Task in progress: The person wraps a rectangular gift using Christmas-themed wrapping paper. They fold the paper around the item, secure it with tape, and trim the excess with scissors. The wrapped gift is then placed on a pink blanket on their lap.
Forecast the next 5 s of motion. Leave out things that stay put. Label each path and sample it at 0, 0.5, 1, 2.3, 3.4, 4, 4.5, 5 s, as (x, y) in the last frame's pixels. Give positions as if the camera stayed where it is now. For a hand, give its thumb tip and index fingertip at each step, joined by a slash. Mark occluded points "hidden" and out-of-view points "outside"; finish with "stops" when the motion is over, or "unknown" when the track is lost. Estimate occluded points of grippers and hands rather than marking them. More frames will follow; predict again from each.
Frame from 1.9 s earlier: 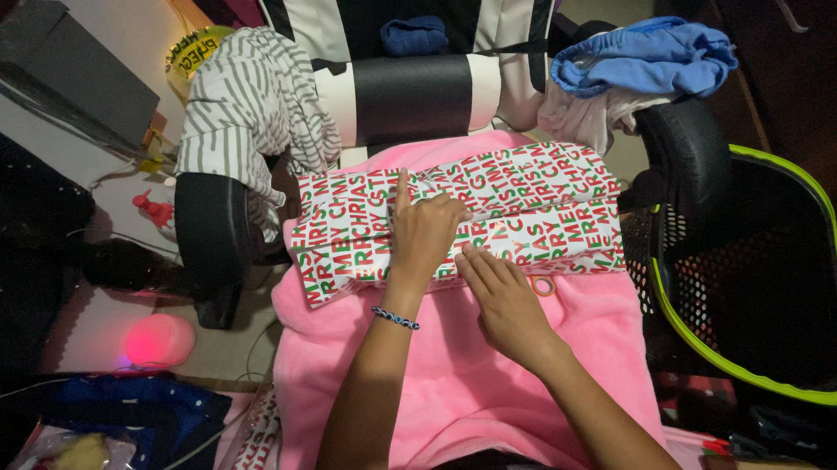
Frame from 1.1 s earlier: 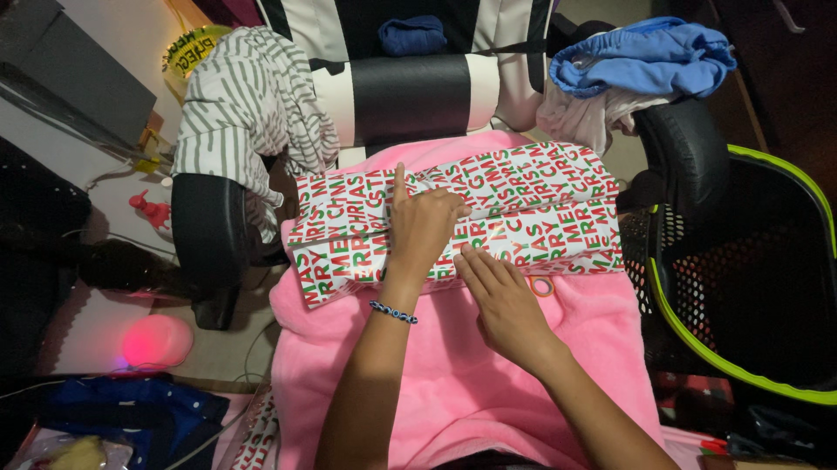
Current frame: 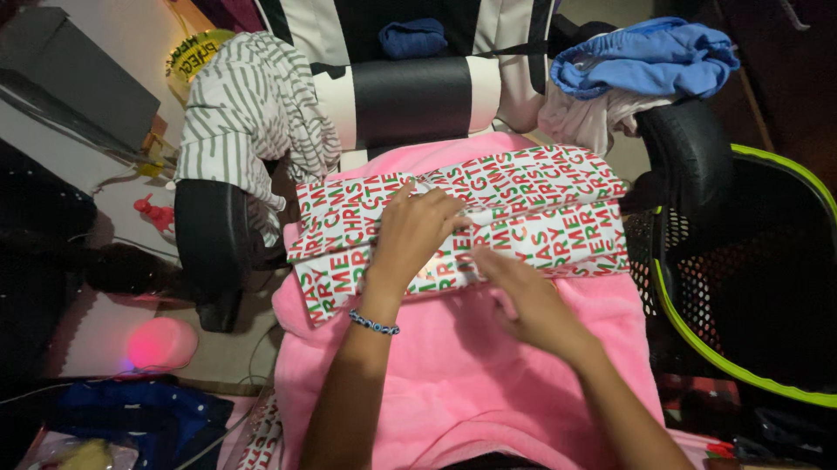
gift in Christmas wrapping paper: (458, 231) (449, 242) (462, 241) (453, 250) (458, 256) stops
left hand: (468, 221)/(459, 208) (405, 256)/(390, 223) (313, 273)/(288, 241) (349, 316)/(325, 281) (415, 287)/(428, 271) (458, 292)/(466, 265) (453, 255)/(446, 212) (432, 225)/(454, 207)
right hand: (498, 301)/(479, 253) (622, 235)/(634, 211) (631, 242)/(644, 208) (594, 267)/(608, 225) (511, 288)/(487, 266) (540, 284)/(519, 261) (463, 251)/(466, 222) (446, 246)/(469, 230)

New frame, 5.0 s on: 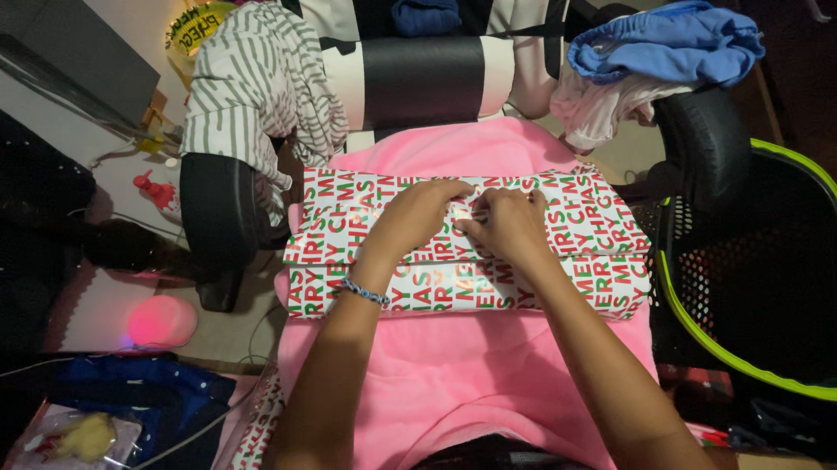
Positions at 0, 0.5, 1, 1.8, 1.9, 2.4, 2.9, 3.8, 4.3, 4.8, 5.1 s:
left hand: (445, 205)/(468, 188) (435, 213)/(461, 200) (437, 215)/(463, 202) (440, 215)/(461, 201) (440, 215)/(461, 201) (439, 215)/(462, 205) (463, 239)/(461, 193) (451, 277)/(473, 253) (460, 280)/(465, 259) (445, 308)/(439, 253) (445, 307)/(437, 256)
right hand: (457, 227)/(481, 212) (464, 216)/(478, 218) (465, 216)/(476, 216) (465, 218)/(475, 215) (464, 216)/(474, 214) (464, 216)/(472, 212) (469, 234)/(481, 199) (531, 274)/(515, 252) (492, 305)/(491, 256) (510, 311)/(536, 247) (500, 305)/(516, 246)

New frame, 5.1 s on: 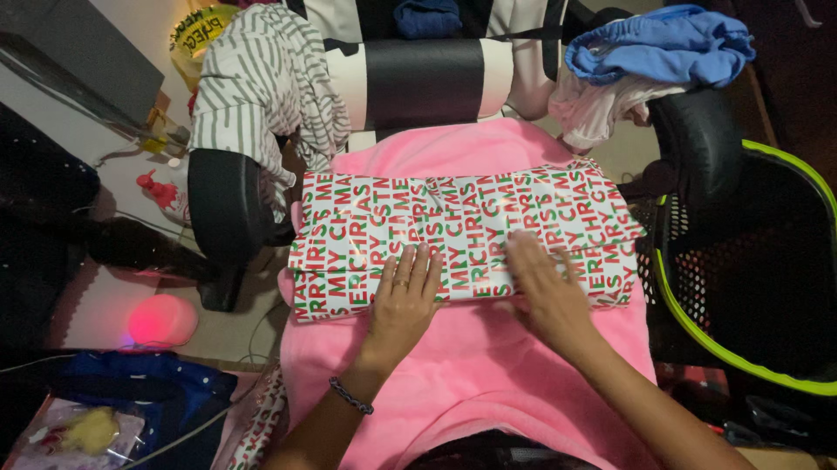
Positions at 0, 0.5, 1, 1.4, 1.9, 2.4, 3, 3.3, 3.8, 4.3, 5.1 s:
gift in Christmas wrapping paper: (464, 240) (465, 237) (466, 226) (455, 209) (460, 183) (457, 180) (479, 187) (479, 186) (483, 188) stops
left hand: (444, 304)/(435, 253) (408, 311)/(365, 266) (328, 283)/(330, 262) (459, 331)/(454, 303) (497, 313)/(492, 304) (355, 304)/(333, 271) (351, 306)/(332, 270) (447, 295)/(450, 279) (445, 290)/(450, 273) (450, 279)/(453, 280) (446, 281)/(451, 281)
right hand: (498, 302)/(513, 242) (504, 284)/(493, 244) (520, 254)/(492, 221) (532, 190)/(536, 148) (511, 217)/(529, 195) (473, 307)/(459, 270) (541, 309)/(532, 250) (538, 296)/(541, 268) (477, 285)/(465, 269) (478, 277)/(463, 274) (491, 281)/(486, 282)

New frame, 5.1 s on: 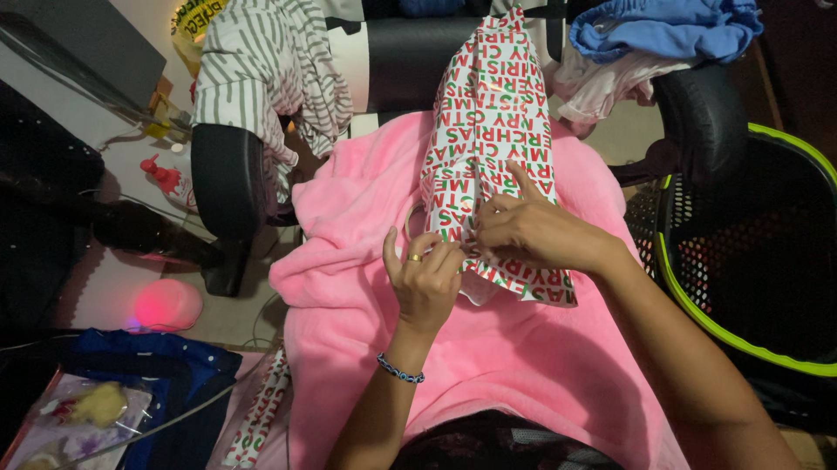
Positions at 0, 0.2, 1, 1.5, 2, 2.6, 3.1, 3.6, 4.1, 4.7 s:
left hand: (454, 256)/(459, 256) (453, 261)/(460, 253) (468, 268)/(466, 272) (469, 268)/(471, 266) (467, 266)/(467, 269) (465, 267)/(467, 263) (464, 263)/(468, 263) (465, 264)/(469, 262) (464, 264)/(470, 259) (468, 273)/(470, 259)
right hand: (499, 255)/(494, 256) (498, 260)/(491, 250) (496, 270)/(485, 268) (490, 272)/(488, 265) (493, 271)/(483, 271) (497, 274)/(482, 267) (502, 276)/(489, 269) (509, 275)/(492, 275) (502, 276)/(502, 274) (495, 279)/(496, 270)

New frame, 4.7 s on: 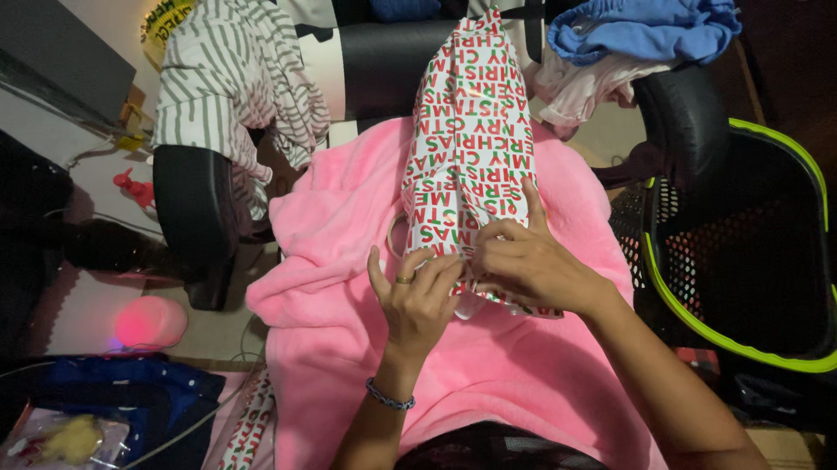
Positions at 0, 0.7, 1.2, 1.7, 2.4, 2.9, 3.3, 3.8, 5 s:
left hand: (456, 283)/(457, 269) (464, 282)/(463, 281) (435, 282)/(440, 277) (467, 361)/(470, 356) (496, 314)/(511, 294) (466, 291)/(467, 264) (480, 251)/(479, 227) (460, 267)/(459, 243) (444, 290)/(455, 270)
right hand: (482, 289)/(483, 280) (492, 293)/(491, 291) (528, 284)/(538, 272) (535, 283)/(548, 248) (515, 309)/(586, 234) (564, 251)/(585, 186) (547, 276)/(506, 241) (588, 239)/(566, 247) (503, 283)/(484, 266)

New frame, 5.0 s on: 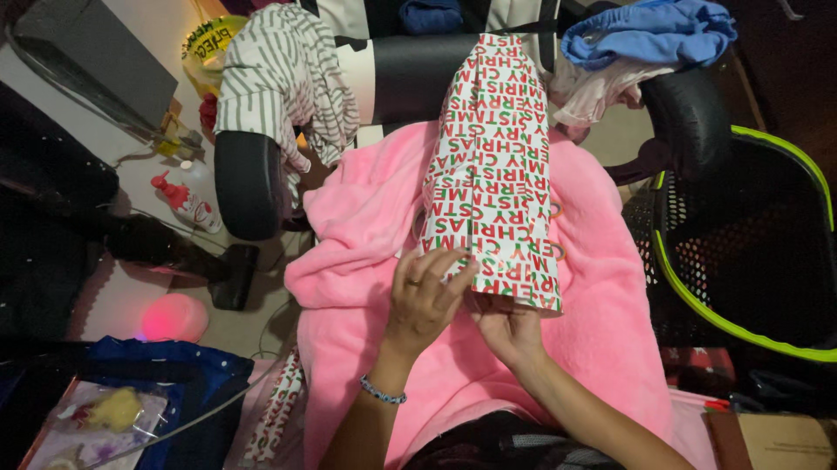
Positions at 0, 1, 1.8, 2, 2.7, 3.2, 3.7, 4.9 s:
orange-handled scissors: (555, 232) (555, 232) (555, 232) (555, 232) (555, 232) (555, 232) (551, 231) (652, 235)
left hand: (462, 281)/(474, 260) (478, 284)/(477, 277) (473, 274)/(467, 283) (470, 273)/(462, 282) (475, 255)/(476, 265) (477, 254)/(471, 218) (449, 283)/(453, 247) (453, 184)/(437, 147)
right hand: (516, 280)/(497, 265) (462, 302)/(467, 280) (454, 306)/(457, 285) (441, 303)/(442, 282) (435, 305)/(439, 302) (584, 356)/(562, 361) (544, 256)/(547, 247) (616, 254)/(626, 234)

